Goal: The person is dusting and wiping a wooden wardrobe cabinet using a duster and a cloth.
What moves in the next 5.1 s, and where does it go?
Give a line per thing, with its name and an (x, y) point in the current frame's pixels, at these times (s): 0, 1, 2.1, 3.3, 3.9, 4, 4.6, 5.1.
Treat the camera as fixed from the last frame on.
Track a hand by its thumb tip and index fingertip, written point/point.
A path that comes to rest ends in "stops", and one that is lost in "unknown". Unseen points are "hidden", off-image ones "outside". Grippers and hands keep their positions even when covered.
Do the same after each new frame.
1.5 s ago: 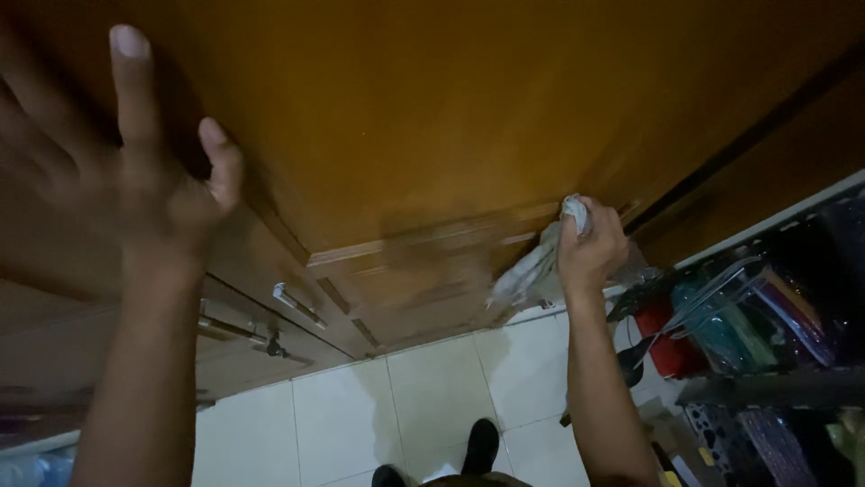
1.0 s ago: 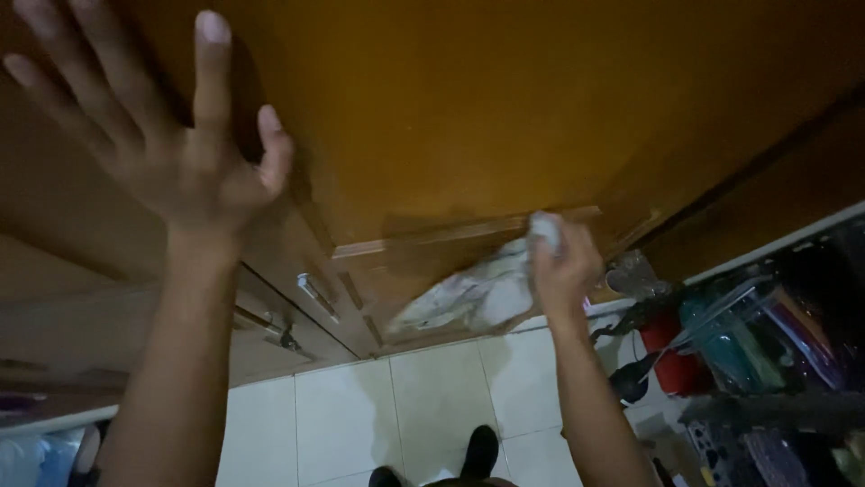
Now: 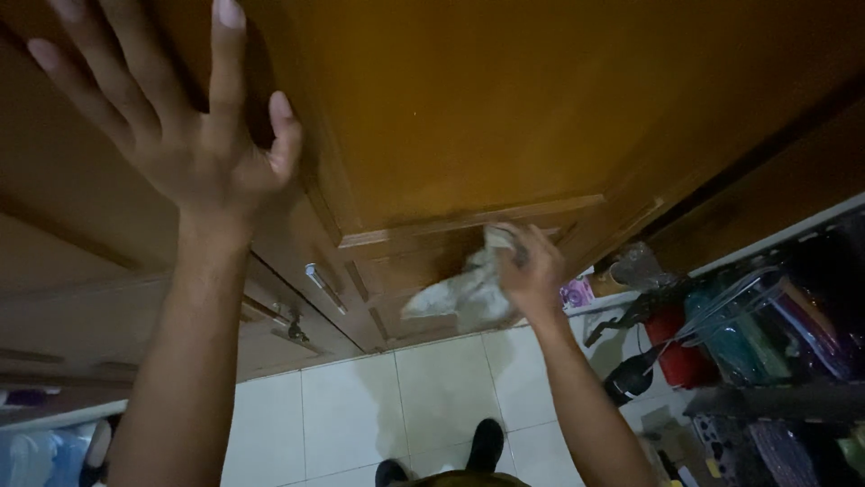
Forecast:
white cleaning cloth: (472, 285) (519, 267) (492, 276) (459, 280) (484, 272) (492, 279) (525, 275) (498, 249)
left hand: (258, 112)/(234, 17) (248, 109)/(219, 25) (256, 117)/(232, 31) (254, 117)/(233, 52) (254, 119)/(227, 45) (254, 122)/(221, 35) (244, 126)/(219, 49) (269, 117)/(248, 31)
right hand: (503, 248)/(498, 225) (571, 231)/(576, 212) (532, 241)/(542, 214) (486, 256)/(495, 226) (500, 250)/(512, 224) (516, 244)/(532, 221) (580, 228)/(587, 210) (508, 246)/(508, 222)

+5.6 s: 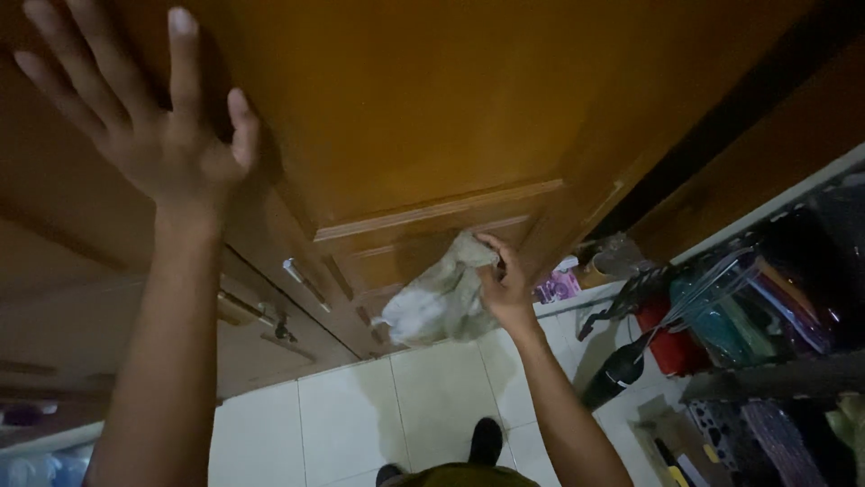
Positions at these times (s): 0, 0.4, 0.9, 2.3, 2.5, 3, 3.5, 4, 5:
white cleaning cloth: (442, 295) (517, 274) (533, 291) (614, 168) (614, 156) outside (717, 47) (686, 107) outside
left hand: (225, 106)/(187, 23) (266, 120)/(219, 51) (491, 305)/(486, 298) (515, 181)/(514, 148) (359, 132)/(339, 75) (282, 131)/(220, 53) (287, 131)/(228, 54) (277, 116)/(218, 37) (275, 116)/(216, 40)
right hand: (480, 265)/(481, 237) (530, 257)/(532, 234) (550, 270)/(553, 247) (577, 165)/(608, 132) (581, 150)/(610, 116) outside unknown

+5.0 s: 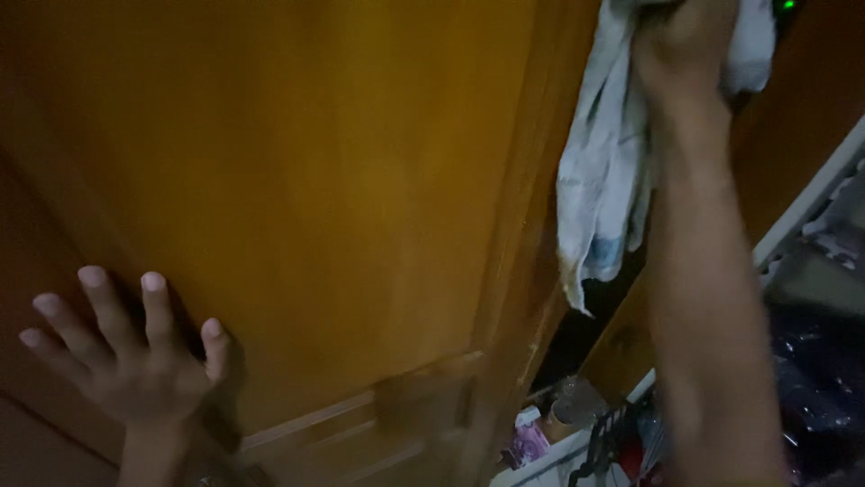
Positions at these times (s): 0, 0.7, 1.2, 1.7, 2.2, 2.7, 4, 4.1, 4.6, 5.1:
white cleaning cloth: (608, 142) (601, 143) (619, 149) (573, 144) (551, 234) (529, 161) (372, 260) (340, 304) (359, 424) (472, 399)
left hand: (206, 319)/(151, 274) (211, 322)/(154, 273) (219, 314)/(164, 269) (220, 318)/(165, 268) (217, 315)/(160, 266) (224, 318)/(174, 272) (180, 332)/(159, 294) (176, 334)/(153, 300) (188, 343)/(149, 303) (207, 350)/(192, 292)
right hand: (665, 22)/outside (580, 110)/(595, 90) (599, 150)/(621, 123) (578, 89)/(616, 48) (530, 213)/(580, 167) (593, 55)/(632, 10) (358, 233)/(368, 199) (341, 283)/(342, 250) (367, 422)/(362, 399) (485, 360)/(512, 349)

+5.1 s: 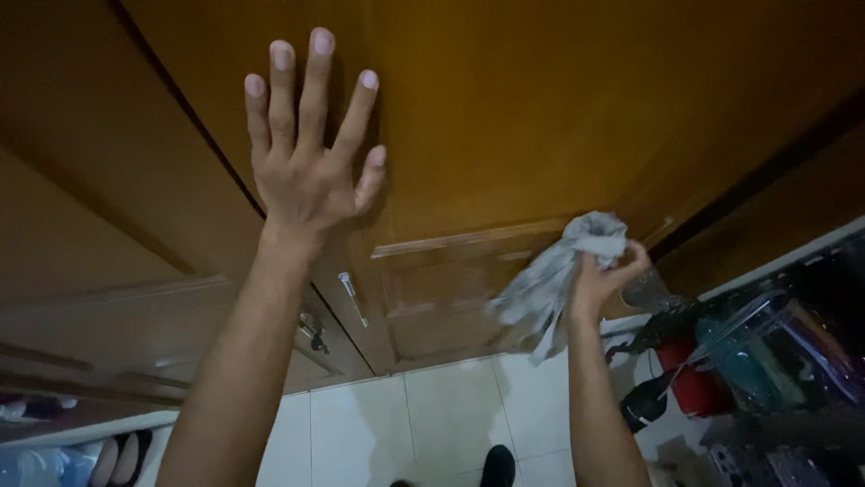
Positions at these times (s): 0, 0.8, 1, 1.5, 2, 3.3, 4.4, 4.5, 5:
white cleaning cloth: (561, 275) (579, 239) (580, 244) (564, 251) (498, 273) (510, 265) (398, 287) (405, 302) (421, 277)
left hand: (374, 143)/(371, 71) (379, 139)/(367, 71) (377, 136)/(361, 77) (385, 146)/(375, 82) (376, 156)/(394, 94) (372, 167)/(389, 118) (372, 174)/(393, 127) (369, 174)/(394, 126) (378, 159)/(362, 115)
right hand: (589, 243)/(621, 239) (581, 224)/(610, 214) (582, 229)/(601, 214) (561, 244)/(571, 218) (519, 259)/(518, 229) (501, 265)/(507, 236) (399, 284)/(400, 263) (413, 290)/(419, 266) (434, 279)/(435, 256)

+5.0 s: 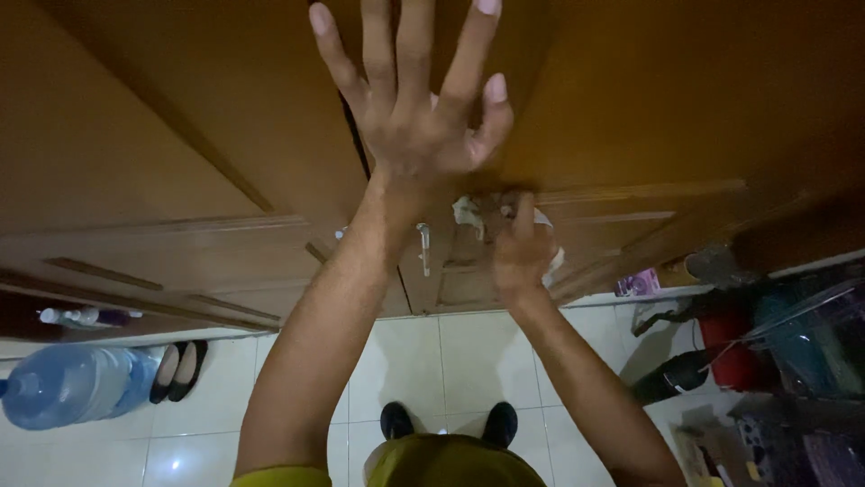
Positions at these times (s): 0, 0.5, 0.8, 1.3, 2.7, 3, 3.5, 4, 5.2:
white cleaning cloth: (487, 226) (513, 248) (477, 245) (502, 253) (659, 208) (529, 216) (703, 201) (548, 190) (778, 115)
left hand: (490, 70)/(487, 5) (486, 75)/(493, 11) (483, 86)/(498, 6) (467, 95)/(502, 22) (412, 90)/(415, 6) (422, 84)/(412, 5) (413, 88)/(412, 10) (418, 94)/(424, 16) (405, 102)/(402, 24)
right hand: (500, 229)/(505, 203) (512, 222)/(525, 199) (490, 212)/(496, 200) (509, 225)/(520, 198) (692, 179)/(723, 170) (520, 208)/(548, 190) (727, 181)/(794, 179) (526, 197)/(568, 171) (816, 97)/outside

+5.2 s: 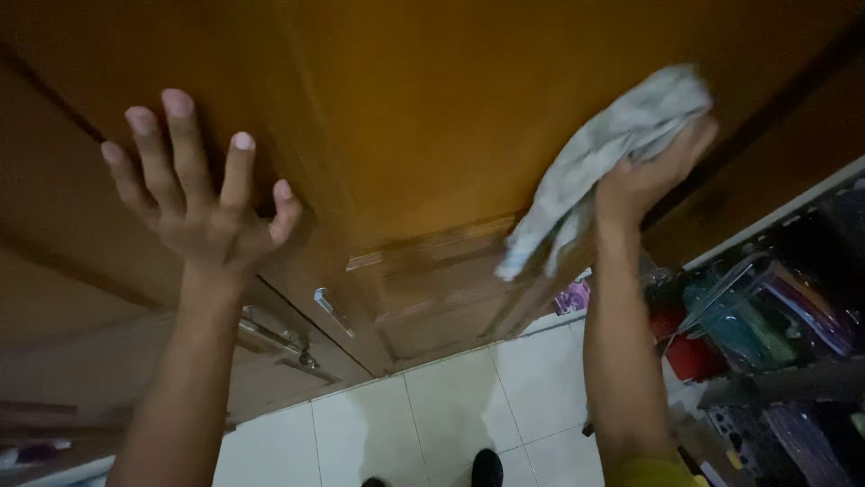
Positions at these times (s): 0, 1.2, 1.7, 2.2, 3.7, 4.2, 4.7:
white cleaning cloth: (608, 146) (632, 100) (426, 236) (483, 65) (509, 126) (791, 47) (714, 70)
left hand: (273, 189)/(242, 133) (283, 180)/(260, 133) (284, 181)/(258, 143) (258, 183)/(246, 151) (266, 183)/(241, 147) (265, 189)/(239, 150) (264, 192)/(235, 151)
right hand: (631, 128)/(683, 94) (646, 96)/(723, 50) (443, 226)/(446, 193) (502, 32)/outside (495, 109)/(542, 56) (830, 8)/outside (757, 20)/outside

